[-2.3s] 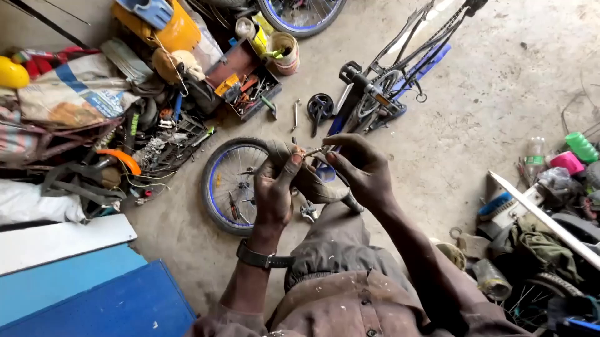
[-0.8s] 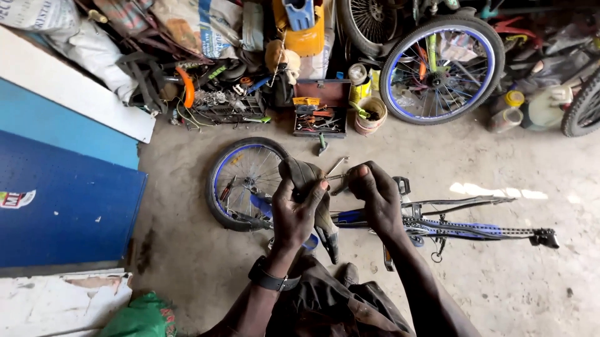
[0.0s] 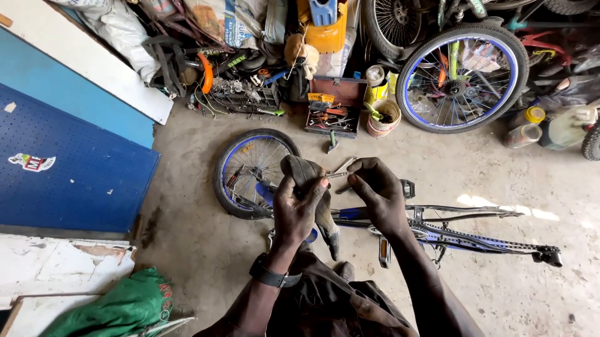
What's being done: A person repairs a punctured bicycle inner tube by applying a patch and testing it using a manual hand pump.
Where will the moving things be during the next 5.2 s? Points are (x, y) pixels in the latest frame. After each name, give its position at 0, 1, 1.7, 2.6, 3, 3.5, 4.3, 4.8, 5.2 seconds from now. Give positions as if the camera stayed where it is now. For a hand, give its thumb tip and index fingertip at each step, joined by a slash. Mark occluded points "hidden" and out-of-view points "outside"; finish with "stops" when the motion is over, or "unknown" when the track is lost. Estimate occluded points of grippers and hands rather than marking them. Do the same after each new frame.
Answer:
black bicycle inner tube: (314, 195) (317, 201) (311, 225) (309, 238) (311, 240) (294, 262) outside outside (138, 323)
left hand: (325, 181)/(316, 170) (322, 186)/(316, 178) (315, 211)/(313, 211) (321, 230)/(319, 233) (323, 233)/(322, 235) (317, 284)/(310, 279) (163, 308)/(183, 294) (118, 323)/(133, 310) (144, 316)/(159, 306)
right hand: (344, 173)/(345, 168) (340, 180)/(340, 179) (329, 209)/(331, 211) (330, 227)/(333, 230) (332, 225)/(334, 230) (315, 237)/(307, 242) (212, 287)/(211, 278) (172, 302)/(172, 298) (162, 295)/(165, 313)

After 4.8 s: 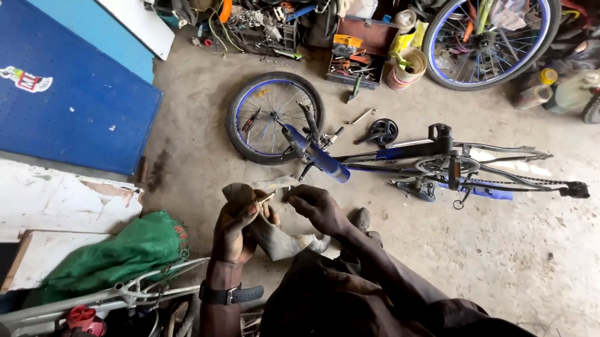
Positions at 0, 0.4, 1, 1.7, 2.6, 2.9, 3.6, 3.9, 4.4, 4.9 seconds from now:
black bicycle inner tube: (272, 236) (255, 218) (268, 225) (271, 221) (255, 178) (230, 139) (140, 42) (110, 8) outside outside
left hand: (259, 207)/(264, 198) (268, 208)/(269, 206) (276, 217)/(274, 214) (275, 212)/(274, 211) (257, 164)/(257, 165) (232, 123)/(232, 126) (149, 26)/(151, 27) outside outside outside
right hand: (289, 199)/(283, 197) (281, 191)/(280, 211) (275, 209)/(282, 218) (283, 201)/(285, 206) (272, 153)/(272, 157) (247, 114)/(247, 118) (172, 27)/(170, 31) outside/(150, 14) outside outside

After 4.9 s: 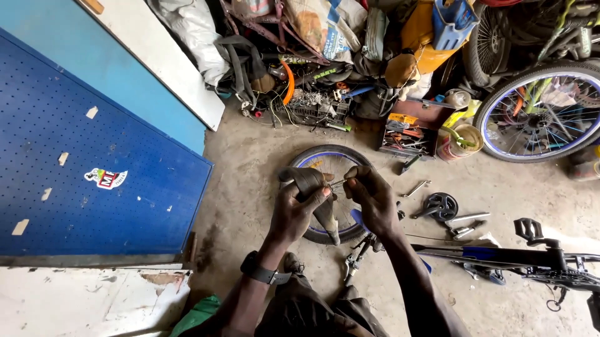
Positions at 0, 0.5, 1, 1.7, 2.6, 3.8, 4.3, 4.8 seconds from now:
black bicycle inner tube: (314, 192) (367, 239) (427, 282) outside outside outside outside outside
left hand: (333, 187)/(332, 180) (392, 239)/(387, 230) (462, 290)/(452, 280) outside outside outside outside outside
right hand: (349, 181)/(345, 177) (404, 226)/(400, 224) (466, 266)/(451, 271) outside outside outside outside outside

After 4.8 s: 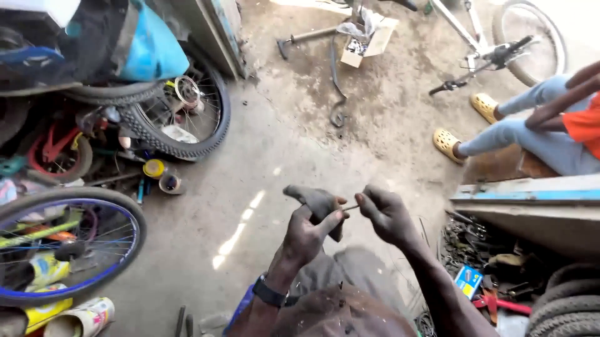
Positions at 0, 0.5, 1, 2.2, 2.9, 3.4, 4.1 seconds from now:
black bicycle inner tube: (317, 203) (315, 12) outside (287, 10) outside outside outside
beige floor pump with gauge and hose: (314, 36) (314, 36) (314, 36) (322, 28) outside outside (314, 2)
left hand: (344, 208)/(346, 210) (332, 13)/(335, 17) outside (294, 11)/(297, 13) (303, 1)/(302, 4) outside outside/(314, 14)
right hand: (359, 194)/(365, 213) (360, 18)/(363, 37) outside (317, 30)/(319, 34) outside outside outside

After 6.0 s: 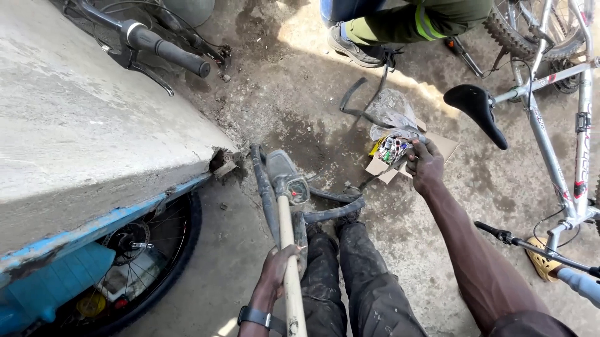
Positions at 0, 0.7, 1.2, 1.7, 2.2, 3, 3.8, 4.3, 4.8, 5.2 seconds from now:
black bicycle inner tube: (291, 213) (301, 281) (309, 334) outside outside outside outside outside outside outside
beige floor pump with gauge and hose: (289, 253) (272, 334) outside outside outside outside outside outside outside outside
dark rubber strip: (386, 124) (476, 122) (432, 170) outside hidden hidden hidden hidden hidden hidden
right hand: (414, 140)/(416, 141) (545, 77)/(521, 84) (481, 142)/(477, 139) outside outside outside outside outside outside outside

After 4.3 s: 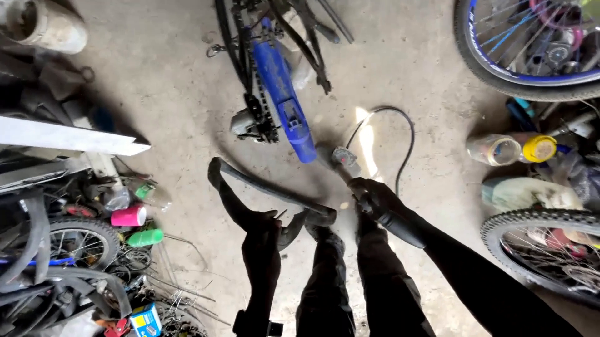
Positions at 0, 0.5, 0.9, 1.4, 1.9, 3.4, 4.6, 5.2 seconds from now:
black bicycle inner tube: (258, 211) (288, 170) (286, 162) (279, 174) (276, 174) (272, 179) (275, 176) (282, 164)
small clear plastic bag: (302, 71) (302, 71) (302, 71) (302, 71) (302, 71) (334, 108) (342, 137) (334, 176)
left hand: (278, 223)/(279, 215) (304, 172)/(303, 167) (300, 149)/(299, 150) (287, 155)/(286, 153) (288, 160)/(292, 164) (283, 173)/(285, 169) (293, 166)/(287, 153) (322, 161)/(312, 151)
right hand: (357, 205)/(351, 182) (368, 178)/(350, 173) (340, 134)/(333, 131) (344, 103)/(338, 100) (321, 105)/(311, 99) (306, 105)/(305, 94) (320, 119)/(320, 118) (308, 161)/(306, 157)

